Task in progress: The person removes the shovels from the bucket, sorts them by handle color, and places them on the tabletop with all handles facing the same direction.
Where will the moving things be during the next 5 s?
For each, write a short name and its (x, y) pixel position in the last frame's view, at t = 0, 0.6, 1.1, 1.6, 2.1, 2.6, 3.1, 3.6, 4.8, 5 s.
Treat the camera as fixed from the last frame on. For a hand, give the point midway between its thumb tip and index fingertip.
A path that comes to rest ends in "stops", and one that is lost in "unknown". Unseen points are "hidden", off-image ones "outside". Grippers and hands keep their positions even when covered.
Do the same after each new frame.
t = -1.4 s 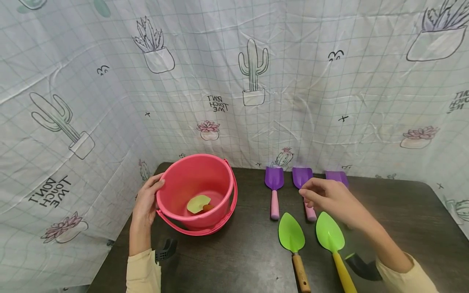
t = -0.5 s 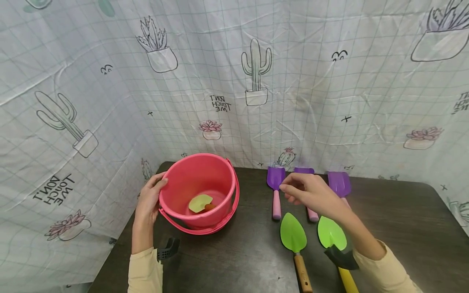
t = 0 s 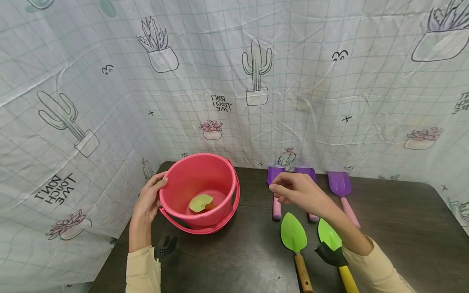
right hand: (278, 191) (262, 191) (247, 192) (238, 188) (228, 184) (222, 186) (213, 186) (208, 186) (207, 193) (208, 195)

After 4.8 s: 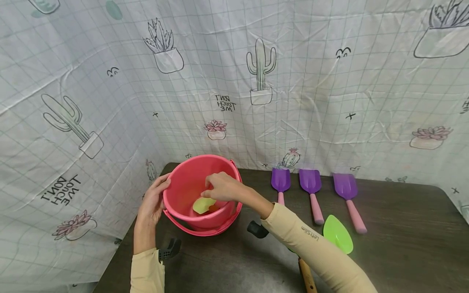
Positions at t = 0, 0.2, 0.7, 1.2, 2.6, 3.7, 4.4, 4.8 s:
pale green shovel with wooden handle: (208, 206) (208, 206) (208, 206) (208, 206) (208, 206) (204, 205) (201, 203) (201, 198)
right hand: (212, 193) (214, 195) (216, 198) (217, 202) (221, 205) (220, 205) (214, 196) (217, 193)

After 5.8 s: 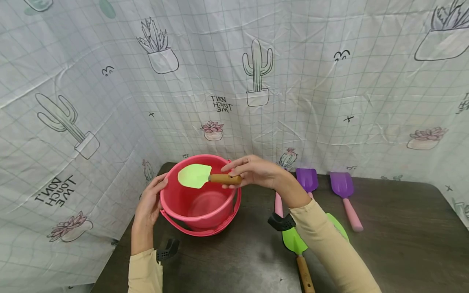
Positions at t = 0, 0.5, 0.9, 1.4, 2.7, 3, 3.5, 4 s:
pale green shovel with wooden handle: (207, 177) (225, 154) (239, 150) (259, 146) (305, 157) (313, 161) (328, 171) (345, 186)
right hand: (234, 173) (242, 165) (253, 162) (273, 159) (321, 173) (329, 176) (343, 188) (358, 202)

